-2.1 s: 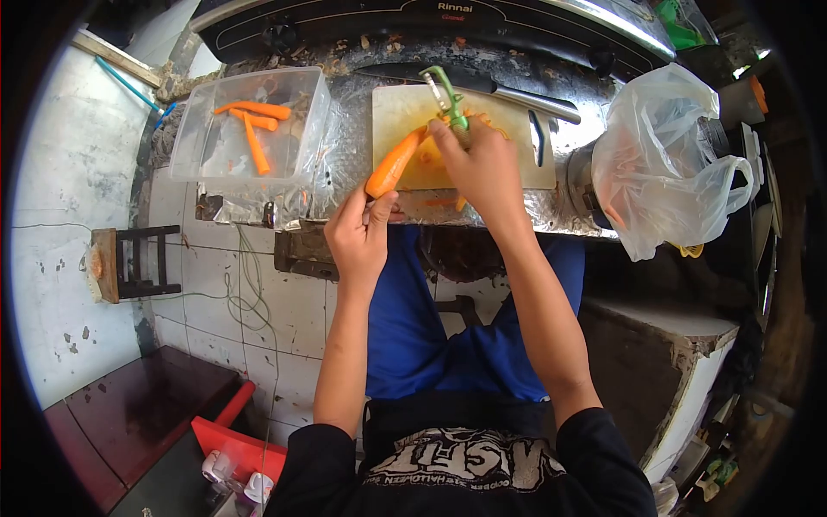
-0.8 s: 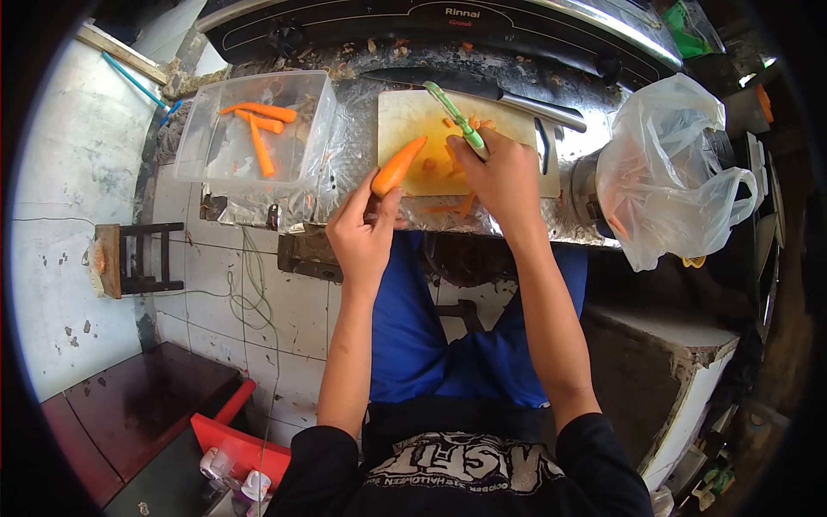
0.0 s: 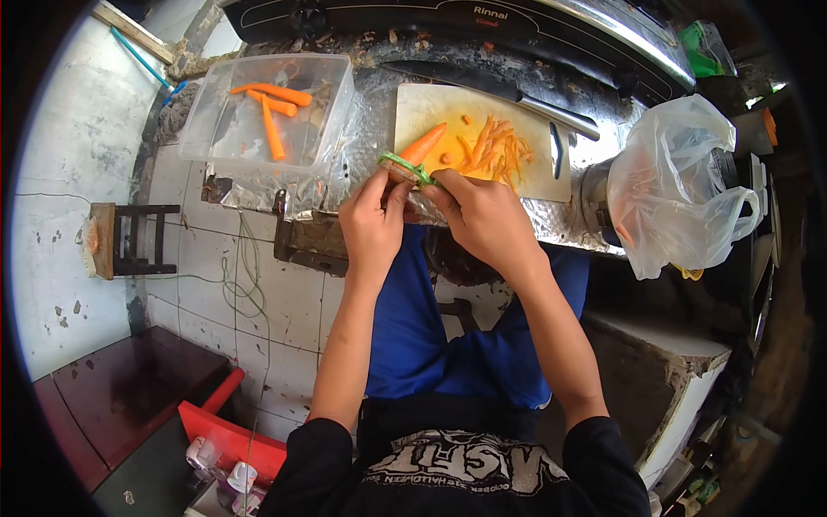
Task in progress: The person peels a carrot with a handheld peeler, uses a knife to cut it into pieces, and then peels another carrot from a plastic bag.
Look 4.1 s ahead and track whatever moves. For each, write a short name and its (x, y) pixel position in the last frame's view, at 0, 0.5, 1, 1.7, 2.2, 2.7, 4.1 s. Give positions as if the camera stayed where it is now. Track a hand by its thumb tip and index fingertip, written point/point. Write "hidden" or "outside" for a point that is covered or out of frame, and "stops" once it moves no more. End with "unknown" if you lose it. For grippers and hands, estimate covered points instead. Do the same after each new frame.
green handheld peeler: (421, 177) (417, 155) (462, 127) (418, 187) (469, 146) (467, 127) (478, 123)
right hand: (429, 191)/(447, 191) (421, 171)/(439, 179) (464, 140)/(478, 151) (419, 202)/(444, 209) (464, 160)/(482, 170) (442, 140)/(464, 148) (477, 154)/(488, 142)

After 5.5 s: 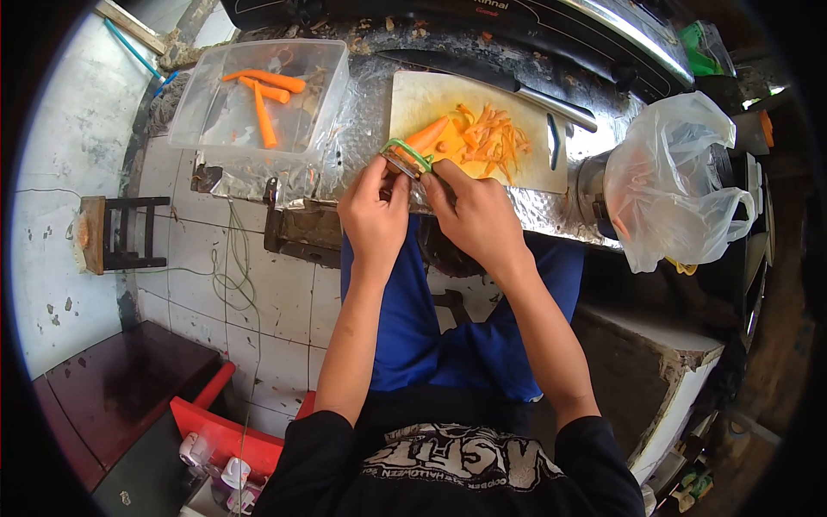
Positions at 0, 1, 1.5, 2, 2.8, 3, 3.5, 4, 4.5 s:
orange carrot: (421, 141) (410, 152) stops
green handheld peeler: (425, 165) (472, 111) (486, 112) (468, 117) (415, 146) (416, 138) (466, 119) (497, 122) (423, 167)
right hand: (427, 181)/(441, 187) (458, 124)/(467, 129) (463, 133)/(473, 138) (464, 136)/(479, 128) (419, 160)/(435, 167) (424, 152)/(439, 160) (464, 129)/(476, 138) (491, 131)/(506, 123) (429, 181)/(445, 184)

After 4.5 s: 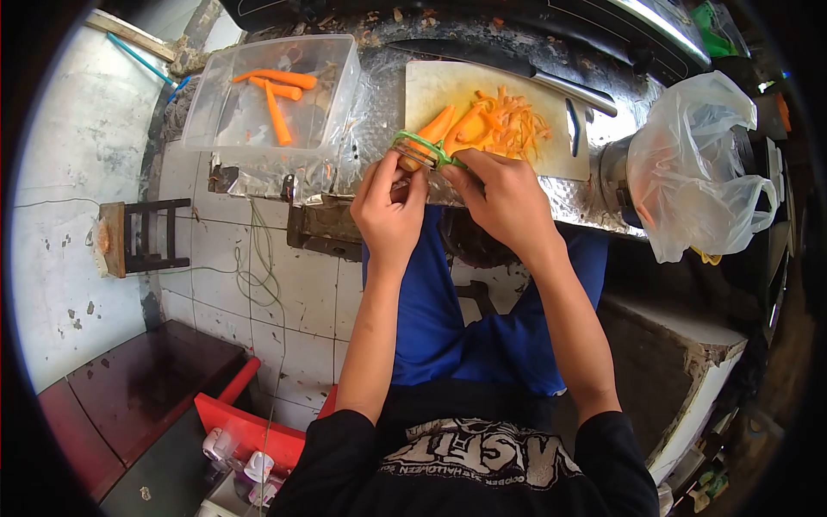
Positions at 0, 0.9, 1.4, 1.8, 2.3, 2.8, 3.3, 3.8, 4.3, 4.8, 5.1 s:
orange carrot: (426, 137) (435, 140) (428, 142) (429, 138) (425, 132) (425, 134) (417, 139) (417, 149) (422, 138) (424, 145) (426, 154)
green handheld peeler: (441, 158) (514, 97) (526, 93) (502, 96) (437, 134) (432, 130) (443, 136) (464, 102) (437, 155) (437, 134) (453, 110)
right hand: (447, 171)/(464, 173) (483, 100)/(489, 121) (499, 111)/(499, 110) (493, 116)/(505, 111) (442, 147)/(455, 151) (435, 147)/(448, 152) (442, 146)/(456, 156) (465, 111)/(479, 123) (446, 165)/(460, 169) (437, 147)/(456, 159) (453, 118)/(472, 133)

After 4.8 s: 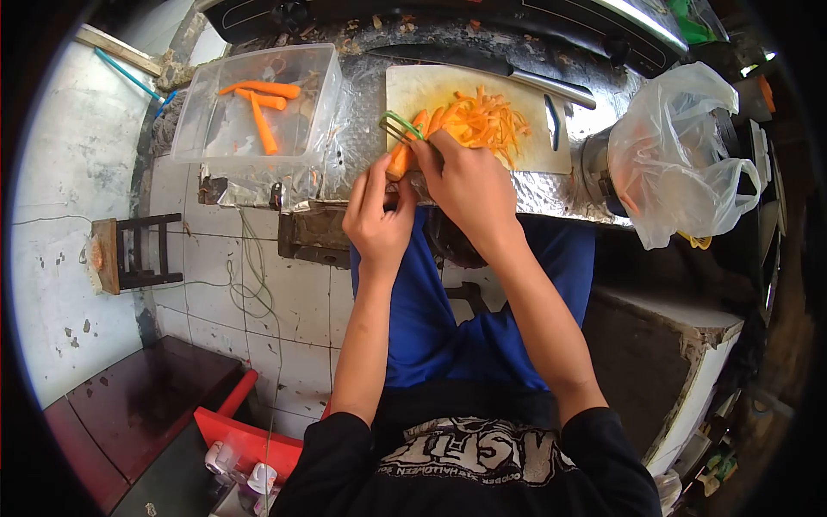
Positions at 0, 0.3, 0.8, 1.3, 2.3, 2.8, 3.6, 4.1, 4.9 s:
orange carrot: (406, 147) (408, 156) (404, 165) (403, 159) (401, 138) (403, 149) (393, 162) (389, 153) (389, 169)
green handheld peeler: (417, 136) (432, 112) (440, 105) (468, 100) (418, 158) (428, 115) (468, 89) (415, 171) (420, 128)
left hand: (398, 177)/(388, 154) (400, 184)/(389, 161) (393, 198)/(378, 175) (395, 196)/(374, 172) (393, 168)/(375, 147) (399, 171)/(386, 149) (386, 194)/(365, 174) (378, 180)/(367, 163) (382, 196)/(369, 175)
right hand: (418, 149)/(438, 159) (432, 120)/(452, 133) (440, 112)/(455, 127) (432, 112)/(432, 132) (423, 174)/(434, 169) (429, 128)/(439, 131) (438, 110)/(450, 113) (424, 185)/(438, 183) (421, 141)/(439, 150)

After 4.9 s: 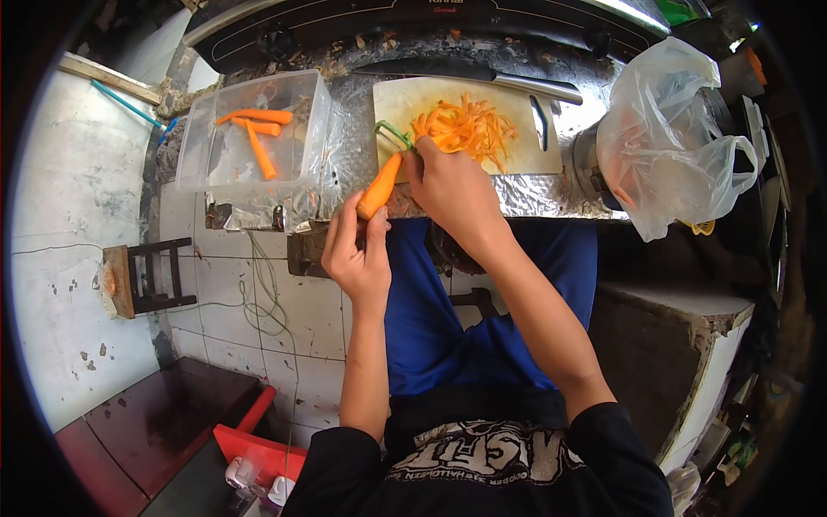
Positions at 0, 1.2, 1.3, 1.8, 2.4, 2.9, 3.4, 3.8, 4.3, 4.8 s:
orange carrot: (380, 186) (363, 186) (373, 190) (393, 201) (378, 188) (379, 197) (387, 192) (384, 199) (373, 195) (378, 188)
green handheld peeler: (407, 143) (474, 91) (452, 102) (457, 210) (412, 159) (412, 177) (424, 165) (416, 148) (420, 163) (422, 170)
left hand: (375, 212)/(361, 193) (337, 220)/(340, 198) (340, 218)/(345, 198) (384, 188)/(402, 182) (375, 185)/(396, 194) (368, 186)/(391, 188) (368, 183)/(399, 196) (360, 191)/(396, 204) (349, 186)/(382, 203) (358, 183)/(377, 198)
right hand: (409, 156)/(428, 163) (439, 117)/(447, 113) (427, 138)/(434, 129) (436, 221)/(432, 229) (422, 178)/(434, 173) (421, 186)/(439, 186) (435, 176)/(450, 178) (421, 164)/(441, 168) (427, 174)/(446, 176) (430, 178)/(449, 176)

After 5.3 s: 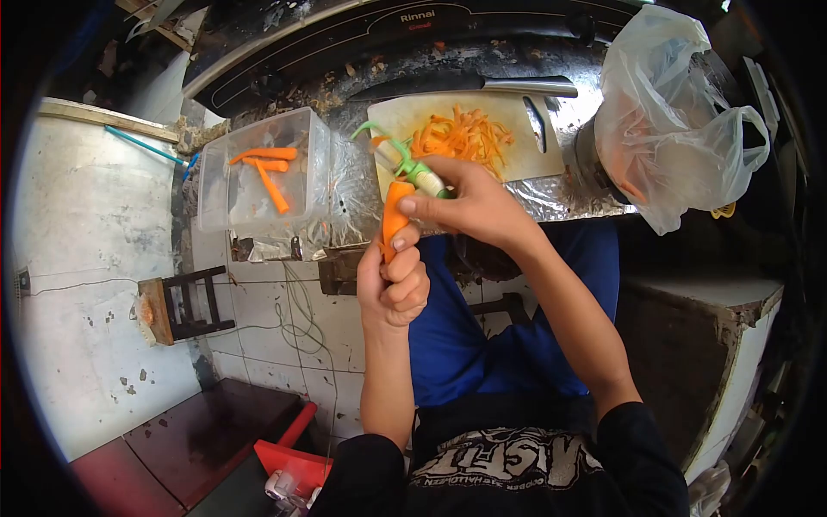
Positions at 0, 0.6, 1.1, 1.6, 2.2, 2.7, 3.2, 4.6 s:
orange carrot: (395, 220) (398, 211) (392, 209) (387, 211) (388, 210) (387, 217) (394, 221) (414, 208)
green handheld peeler: (410, 167) (426, 205) (431, 172) (413, 187) (419, 185) (437, 153) (441, 163) (461, 169)
left hand: (380, 221)/(390, 242) (392, 218)/(418, 216) (387, 214)/(410, 217) (379, 215)/(406, 217) (373, 215)/(406, 220) (364, 219)/(397, 230) (375, 224)/(410, 235) (399, 215)/(430, 216)
right hand: (406, 190)/(413, 187) (441, 217)/(450, 204) (440, 187)/(445, 168) (424, 204)/(430, 183) (429, 203)/(435, 184) (439, 173)/(449, 165) (447, 184)/(457, 168) (467, 191)/(473, 175)

